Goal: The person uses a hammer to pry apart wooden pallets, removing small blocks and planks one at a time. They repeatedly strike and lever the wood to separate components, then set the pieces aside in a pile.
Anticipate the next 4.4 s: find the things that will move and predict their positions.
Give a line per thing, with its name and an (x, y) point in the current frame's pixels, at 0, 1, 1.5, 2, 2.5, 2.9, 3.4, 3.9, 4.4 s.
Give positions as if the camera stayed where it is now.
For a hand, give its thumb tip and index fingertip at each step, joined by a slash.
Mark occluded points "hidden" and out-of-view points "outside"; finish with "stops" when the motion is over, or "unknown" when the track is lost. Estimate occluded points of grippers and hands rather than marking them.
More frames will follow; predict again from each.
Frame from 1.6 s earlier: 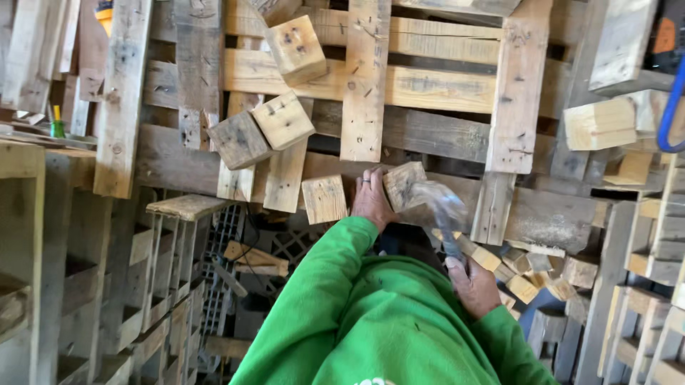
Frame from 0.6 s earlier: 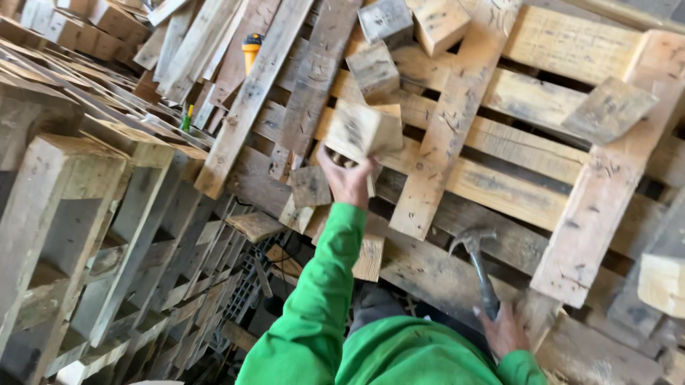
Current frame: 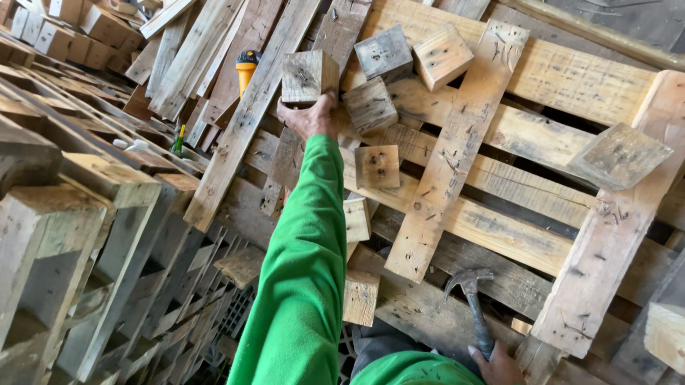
claw hammer: (475, 308) (484, 315) (498, 313) (484, 305) (484, 305) (484, 309) (575, 376) stops
grey-stained wooden block: (308, 78) (341, 52) stops
light grainy wooden block: (360, 296) hidden hidden hidden (365, 292) (373, 293) (383, 291) (382, 286) (319, 242)
brown wooden block: (620, 156) (620, 156) (606, 164) (521, 233) (405, 307) (414, 303) (421, 300) (426, 291) (366, 238)
left hand: (329, 89)/(282, 89) (547, 200)/(517, 147) (594, 177)/(561, 148) (503, 258)/(515, 195) (381, 321)/(408, 284) (372, 324)/(377, 263) (405, 317)/(419, 269) (406, 316)/(416, 264) (359, 284)/(337, 218)
right hand: (462, 337)/(487, 332) (458, 353)/(476, 354) (454, 351)/(471, 349) (462, 339)/(480, 338) (474, 335)/(493, 333) (470, 335)/(507, 309) (424, 316)/(428, 274) (441, 316)/(471, 276) (453, 294)/(470, 273)

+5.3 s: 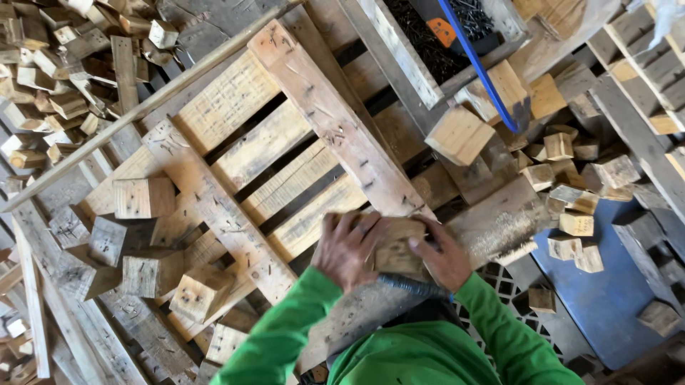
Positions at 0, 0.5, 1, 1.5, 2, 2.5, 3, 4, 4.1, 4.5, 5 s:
light grainy wooden block: (353, 241) (367, 71) (368, 60) (369, 68) stops
brown wooden block: (400, 246) (394, 118) (399, 102) (392, 111) stops
dark weathered wooden block: (199, 377) (199, 377) (199, 377) (199, 377) (201, 360) (211, 353) (261, 323) hidden hidden hidden hidden
pale yellow block with nail holes: (228, 340) (228, 340) (228, 340) (228, 340) (228, 340) (241, 330) (298, 301) (469, 220) stops
orange-tan wooden block: (200, 293) (200, 293) (200, 293) (200, 293) (200, 293) (200, 288) (437, 248) (526, 215) stops
large cream wooden block: (459, 135) (459, 135) (459, 135) (459, 135) (459, 135) (459, 135) (459, 135) (459, 135) (459, 135) (483, 151) (521, 152)
tan wooden block: (495, 91) (495, 91) (495, 91) (495, 91) (495, 91) (495, 91) (495, 91) (495, 91) (495, 91) (518, 100) hidden
left hand: (374, 271)/(385, 220) (385, 106)/(376, 40) (371, 32)/outside (307, 280)/(299, 265) (259, 345)/(204, 318) (266, 347)/(221, 324) (313, 335)/(266, 287) (474, 207)/(467, 144) (477, 182)/(443, 123) (485, 185)/(457, 127) (529, 181)/(492, 136)
right hand: (414, 242)/(415, 219) (398, 131)/(421, 117) (401, 94)/(421, 67) (376, 259)/(373, 252) (308, 277)/(299, 262) (226, 290)/(183, 272) (425, 262)/(469, 229) (524, 159)/(548, 115) (504, 147)/(523, 96) (521, 138)/(530, 93) (542, 150)/(543, 145)

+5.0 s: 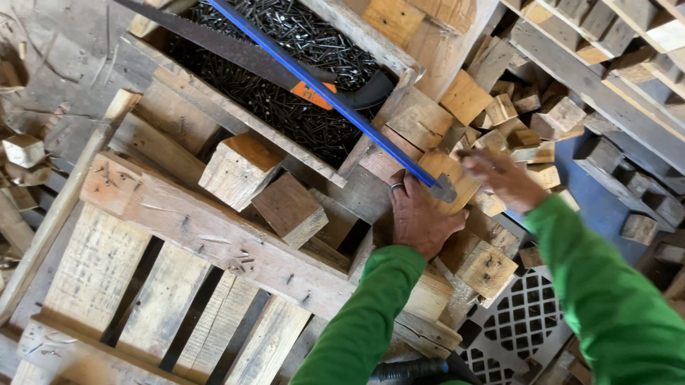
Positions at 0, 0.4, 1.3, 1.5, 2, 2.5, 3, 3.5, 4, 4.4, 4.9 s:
grey-stained wooden block: outside outside outside outside outside outside outside outside (347, 266) (374, 204) (361, 206)
dark weathered wooden block: hidden hidden (385, 224) (365, 261) (374, 273) stops
blue-grey wooden block: outside outside outside outside outside outside outside outside (415, 285) (431, 227) (416, 216)
pinkish-tan wooden block: outside outside outside outside outside outside outside outside (480, 281) (489, 225) (471, 213)
large cream wooden block: (449, 180) (510, 174) (489, 85) hidden hidden hidden hidden hidden hidden hidden hidden
left hand: (468, 215)/(412, 169) (427, 226)/(404, 182) (403, 211)/(396, 196) (358, 251)/(351, 237) outside outside outside outside (349, 292)/(349, 237) (364, 224)/(385, 173) (383, 234)/(377, 178)
right hand: (471, 169)/(471, 151) (494, 132)/(498, 131) (473, 57)/(484, 61) (542, 144)/(535, 147) outside/(297, 383) outside outside outside/(215, 323) (468, 293)/(490, 231) (479, 250)/(506, 189) (474, 240)/(493, 178)

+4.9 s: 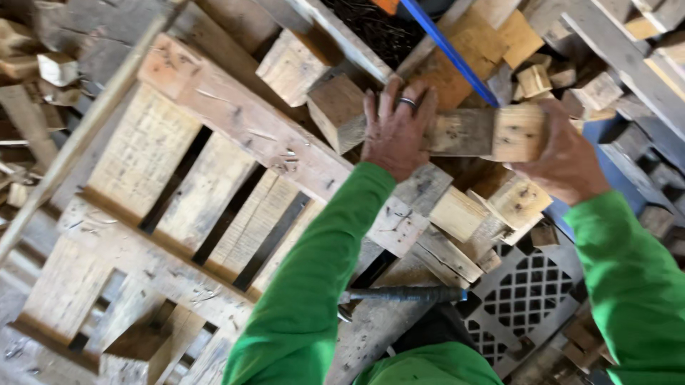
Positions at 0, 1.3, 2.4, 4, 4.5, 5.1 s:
grey-stained wooden block: (409, 120) (402, 117) (397, 125) (380, 115) stops
blue-grey wooden block: (462, 133) (445, 133) stops
pinkish-tan wooden block: (518, 134) (502, 143) (485, 169) stops
rough grey-brown wooden block: (136, 356) (136, 356) (136, 356) (325, 258) (603, 154) hidden
left hand: (424, 155)/(430, 89) (421, 174)/(392, 141) (388, 150)/(371, 132) (276, 281)/(319, 242) (537, 267)/(510, 180) (292, 297)/(276, 290)
right hand: (512, 168)/(541, 106) (496, 176)/(524, 113) (499, 141)/(507, 134) (359, 278)/(343, 225) (674, 167)/(621, 129) (523, 32)/(508, 36)

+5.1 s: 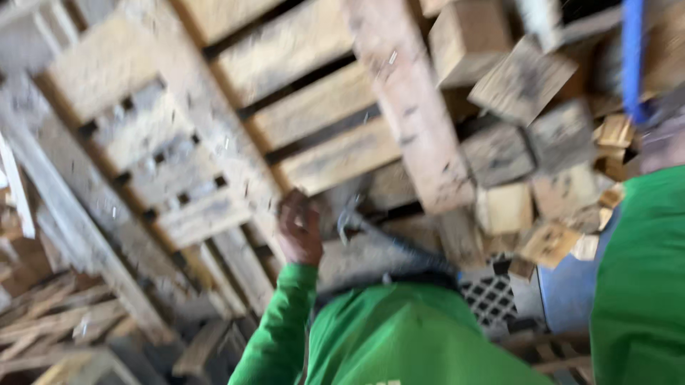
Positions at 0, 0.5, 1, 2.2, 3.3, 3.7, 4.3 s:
claw hammer: (387, 240) (387, 240) (414, 235) (344, 238) (357, 218) (408, 217) (390, 221)
slatted wooden pallet section: (214, 123) (214, 123) (214, 123) (214, 123) (209, 122) (196, 129) (84, 157)
left hand: (313, 206)/(302, 192) (291, 258)/(273, 234) (292, 221)/(300, 210) (287, 209)/(301, 202) (287, 210)/(300, 208) (289, 230)/(295, 218) (168, 271)/(217, 263)
right hand: outside/(673, 76) (402, 252)/(414, 218) (445, 255)/(449, 230) (361, 255)/(373, 258) (361, 242)/(381, 245) (407, 243)/(426, 227) (242, 209)/(186, 182)

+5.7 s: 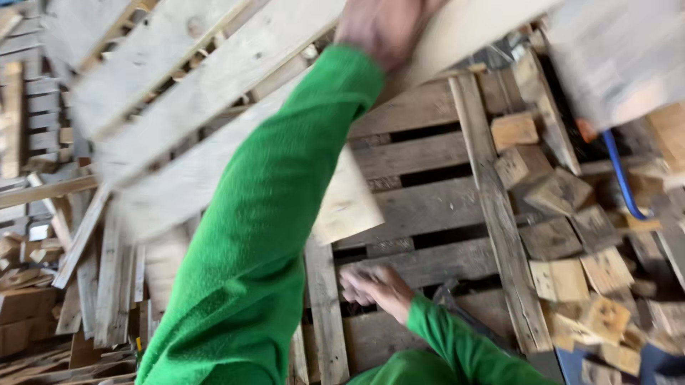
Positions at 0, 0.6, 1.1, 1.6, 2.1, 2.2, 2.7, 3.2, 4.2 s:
claw hammer: (462, 310) (462, 310) (462, 310) (462, 310) (462, 310) (462, 310) (462, 310) (462, 310) (428, 294)
slatted wooden pallet section: hidden (334, 184) (349, 192) (355, 188) (354, 185) (341, 176) (336, 186) (332, 195) (332, 195)
right hand: (352, 273)/(344, 263) (514, 303)/(511, 294) (459, 264)/(464, 265) (464, 258)/(464, 246) (459, 235)/(465, 230) (453, 234)/(459, 231) (458, 227)/(465, 229) (480, 267)/(479, 260) (433, 307)/(420, 296)

